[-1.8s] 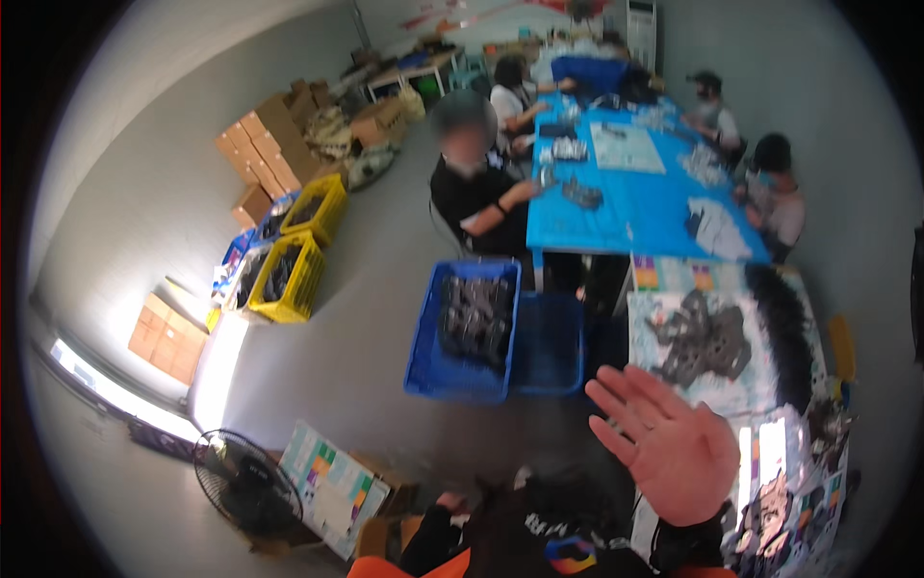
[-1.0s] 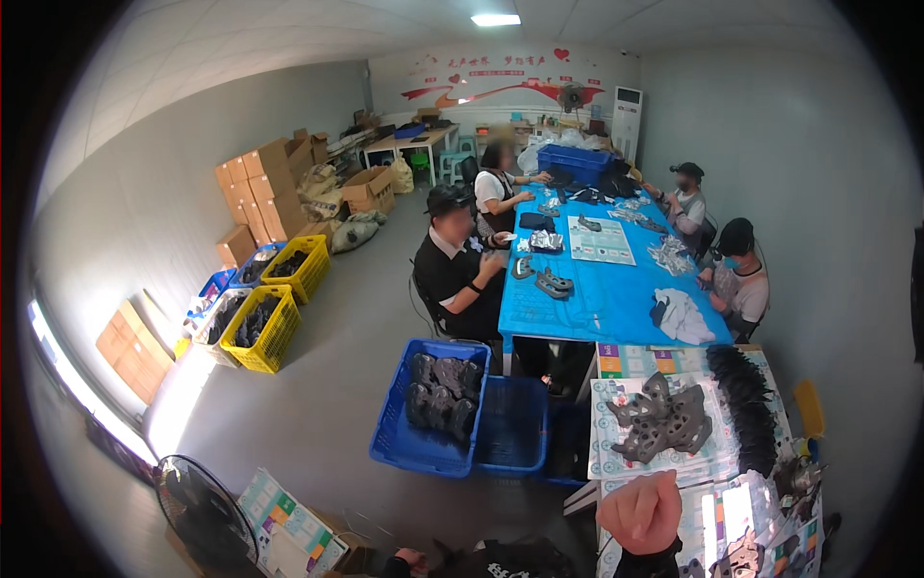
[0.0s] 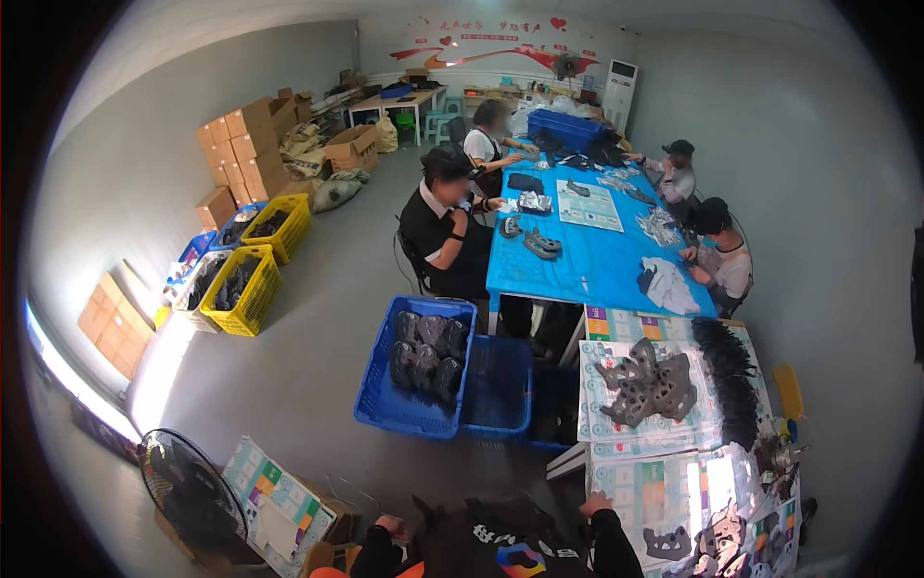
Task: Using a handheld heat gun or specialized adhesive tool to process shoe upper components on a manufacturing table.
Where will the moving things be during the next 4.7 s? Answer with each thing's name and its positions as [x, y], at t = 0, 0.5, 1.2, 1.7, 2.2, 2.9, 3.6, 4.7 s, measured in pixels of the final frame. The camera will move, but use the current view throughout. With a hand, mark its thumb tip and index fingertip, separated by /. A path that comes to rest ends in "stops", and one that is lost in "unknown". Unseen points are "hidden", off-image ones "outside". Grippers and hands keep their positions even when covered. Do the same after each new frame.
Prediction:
left hand: [404, 519]/[405, 528] [397, 513]/[400, 521] [401, 505]/[402, 513] [401, 495]/[404, 501] [397, 514]/[401, 520] stops
right hand: [583, 507]/[593, 499] [580, 511]/[597, 498] [577, 513]/[594, 502] [559, 475]/[567, 469] [567, 519]/[579, 515] [573, 519]/[586, 510] stops

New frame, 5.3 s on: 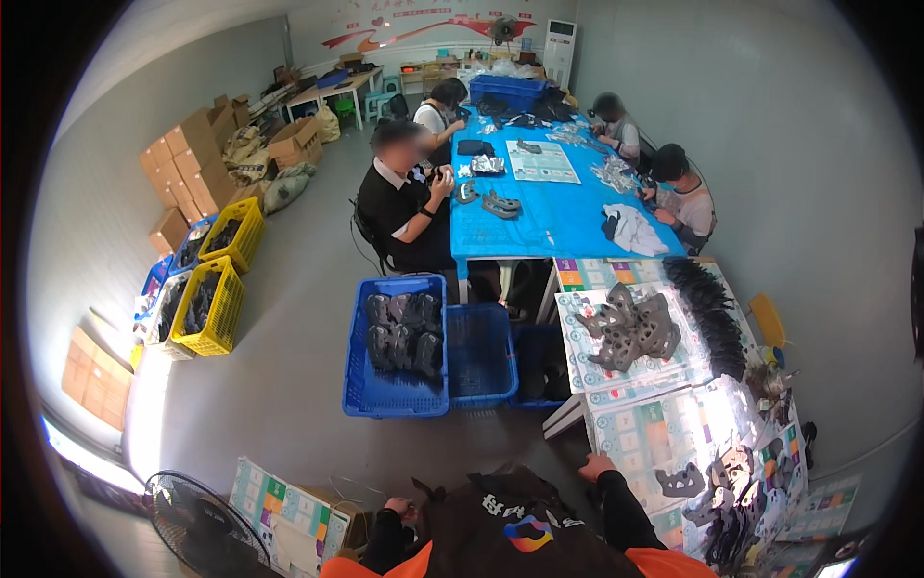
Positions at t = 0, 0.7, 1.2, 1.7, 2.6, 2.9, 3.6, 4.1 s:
right hand: [582, 470]/[590, 458] [550, 408]/[571, 363] [515, 418]/[528, 365] [567, 468]/[573, 465] [590, 471]/[603, 447] stops

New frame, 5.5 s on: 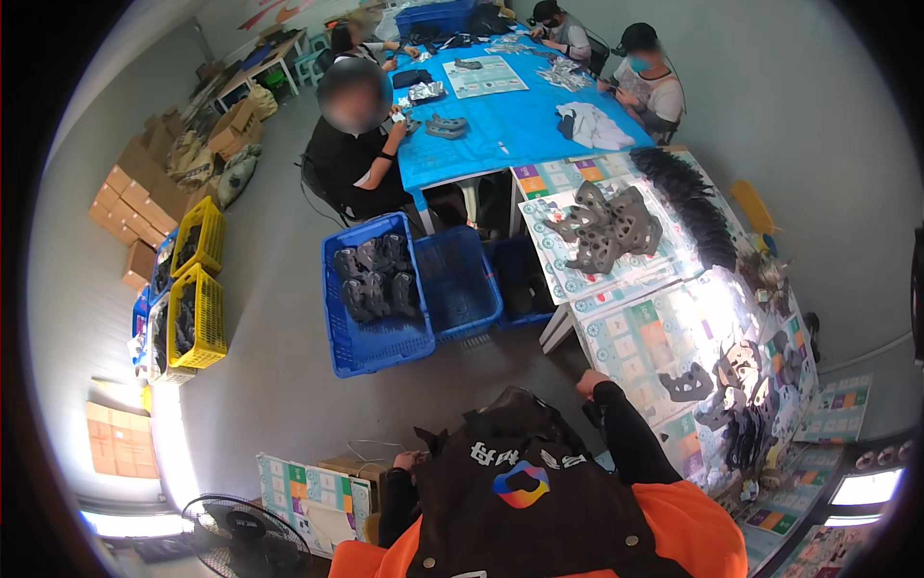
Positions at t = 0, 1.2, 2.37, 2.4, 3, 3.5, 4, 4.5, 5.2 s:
left hand: [421, 452]/[423, 453] [412, 462]/[418, 467] [420, 462]/[420, 456] [420, 464]/[421, 458] [417, 449]/[420, 449] [389, 401]/[393, 407] [387, 386]/[391, 393] [390, 356]/[392, 360] [356, 415]/[359, 419]
right hand: [585, 382]/[597, 356] [405, 351]/[387, 259] [491, 505]/[478, 504] [478, 504]/[464, 502] [513, 355]/[519, 355] [517, 309]/[519, 313] [523, 319]/[525, 319] [537, 329]/[540, 332] [421, 250]/[461, 175]

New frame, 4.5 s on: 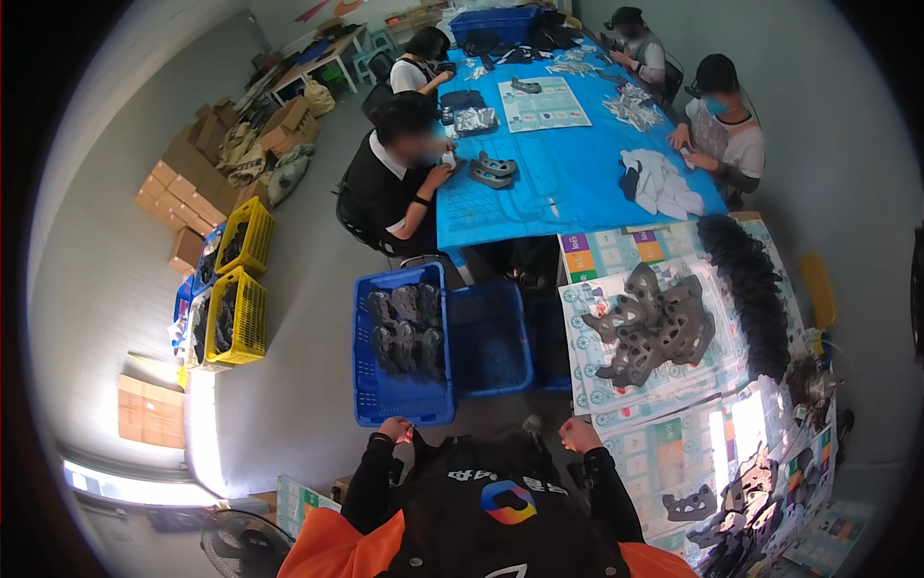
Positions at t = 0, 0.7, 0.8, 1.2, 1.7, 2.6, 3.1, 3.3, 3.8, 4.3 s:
left hand: [413, 422]/[414, 424] [375, 462]/[377, 465] [363, 456]/[368, 459] [340, 440]/[349, 440] [352, 470]/[354, 467] [372, 472]/[378, 471] [376, 475]/[383, 475] [379, 473]/[385, 473] [378, 476]/[383, 476] [379, 480]/[382, 482]
right hand: [561, 431]/[564, 431] [412, 432]/[462, 358] [397, 452]/[420, 385] [376, 502]/[361, 491] [500, 450]/[508, 457] [522, 473]/[526, 479] stops

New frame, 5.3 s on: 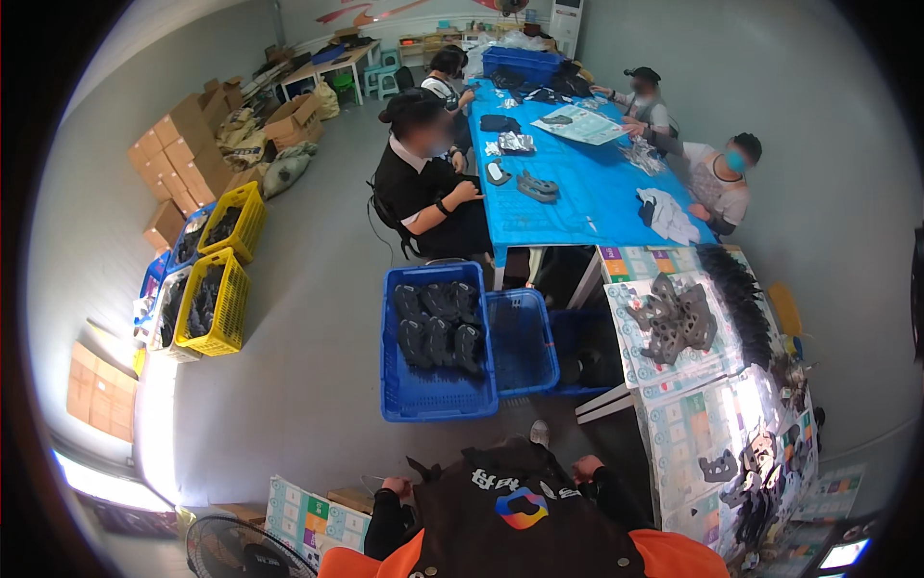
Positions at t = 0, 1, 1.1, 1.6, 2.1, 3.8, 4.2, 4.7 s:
left hand: [408, 476]/[412, 480] [409, 474]/[413, 478] [408, 477]/[412, 480] [404, 473]/[404, 476] [346, 368]/[324, 336] [776, 391]/[783, 368] [809, 481]/[830, 491] [688, 272]/[679, 323]
right hand: [570, 467]/[573, 475] [567, 462]/[571, 470] [566, 461]/[569, 470] [566, 478]/[568, 476] [572, 444]/[575, 455] [663, 441]/[664, 437] [677, 475]/[679, 472] [742, 495]/[745, 414]

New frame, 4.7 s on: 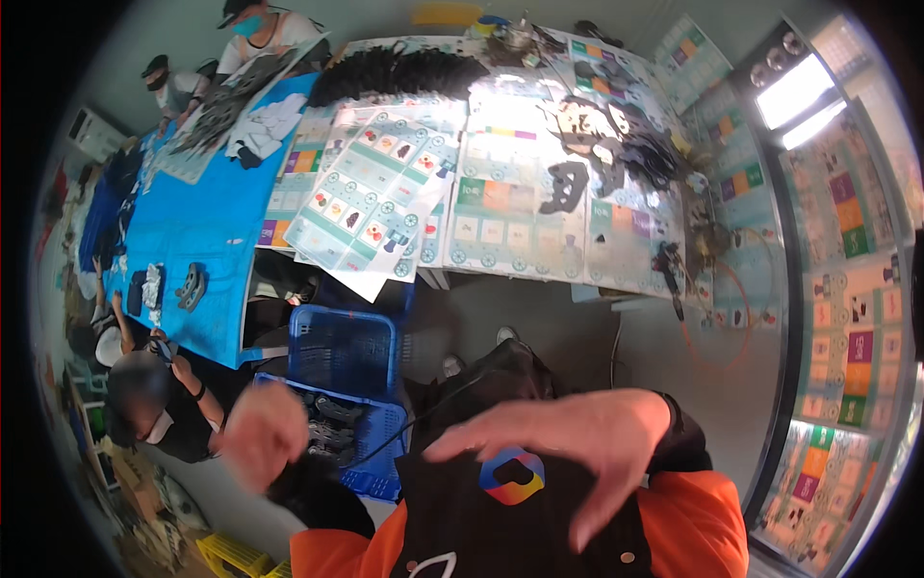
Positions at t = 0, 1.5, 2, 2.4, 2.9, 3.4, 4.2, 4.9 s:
printed paper sheet: [370, 194] [395, 191] [388, 175] [357, 176] [411, 174] stops
gray perforated shoe upper piece: [566, 186] [566, 186] [566, 186] [566, 186] [566, 186] [570, 186] [637, 241] [634, 241]
adhesive spray gun with orange hose: [668, 266] [668, 266] [668, 266] [668, 266] [668, 266] [672, 262] [686, 247] [658, 259]
left hand: [213, 442]/[285, 439] [381, 279]/[377, 280] [372, 280]/[372, 283] [407, 277]/[400, 279] [545, 216]/[529, 202] [554, 207]/[546, 206] [615, 255]/[610, 250] [608, 252]/[602, 249]
right hand: [573, 542]/[457, 444] [780, 298]/[770, 286] [766, 233]/[762, 224] [688, 353]/[687, 349] [686, 325]/[689, 314] [667, 286]/[677, 263] [684, 264]/[677, 257] [660, 278]/[656, 276]

